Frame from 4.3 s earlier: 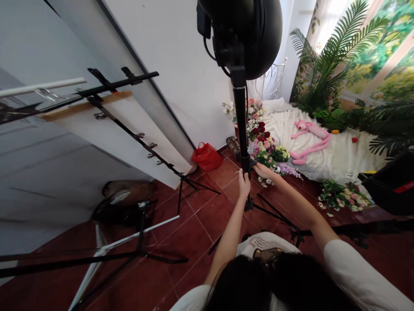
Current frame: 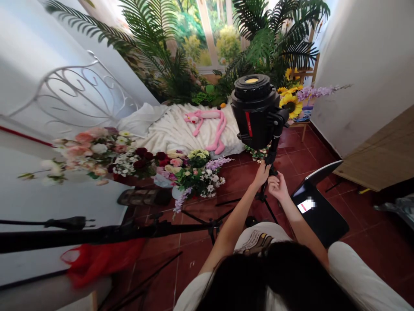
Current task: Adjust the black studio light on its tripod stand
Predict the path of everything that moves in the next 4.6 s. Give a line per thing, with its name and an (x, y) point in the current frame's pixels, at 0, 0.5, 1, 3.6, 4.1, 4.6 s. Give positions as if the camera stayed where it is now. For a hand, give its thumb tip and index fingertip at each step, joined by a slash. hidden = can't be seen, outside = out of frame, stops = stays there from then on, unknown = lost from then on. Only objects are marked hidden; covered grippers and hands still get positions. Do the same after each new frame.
black red-striped studio light on tripod stand: (260, 117) (260, 117) hidden (258, 75) stops

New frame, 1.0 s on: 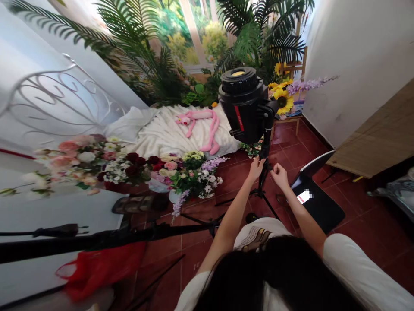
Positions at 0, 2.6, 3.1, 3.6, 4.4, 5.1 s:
right hand: (271, 171)/(276, 172) (274, 164)/(270, 177) (270, 166)/(275, 174) (267, 168)/(272, 173) stops

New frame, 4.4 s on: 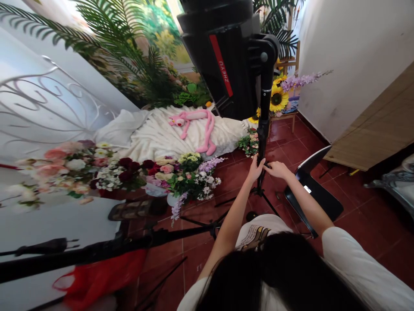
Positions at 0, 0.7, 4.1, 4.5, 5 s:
black round-headed studio light on tripod stand: (84, 255) (84, 255) outside outside outside
black red-striped studio light on tripod stand: (230, 65) (230, 64) (233, 179) stops
left hand: (264, 159)/(263, 154) (261, 161)/(261, 157) (147, 236)/(150, 230) (147, 237)/(145, 232) (146, 235)/(142, 234)
right hand: (262, 166)/(268, 172) (261, 165)/(268, 175) (153, 227)/(151, 222) (127, 259)/(109, 244) (22, 300)/(57, 270)

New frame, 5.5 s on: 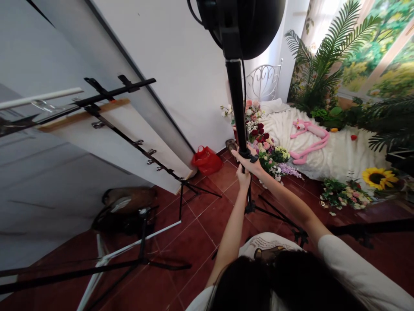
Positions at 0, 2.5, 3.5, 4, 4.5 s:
black round-headed studio light on tripod stand: (235, 82) (238, 91) (235, 88) (234, 88) (233, 91)
left hand: (248, 166)/(249, 163) (247, 172)/(248, 169) (246, 172)/(249, 172) (245, 171)/(247, 171) (253, 166)/(249, 164)
right hand: (230, 152)/(233, 148) (231, 149)/(238, 153) (252, 169)/(251, 171) (249, 168)/(251, 167) (253, 169)/(247, 172)

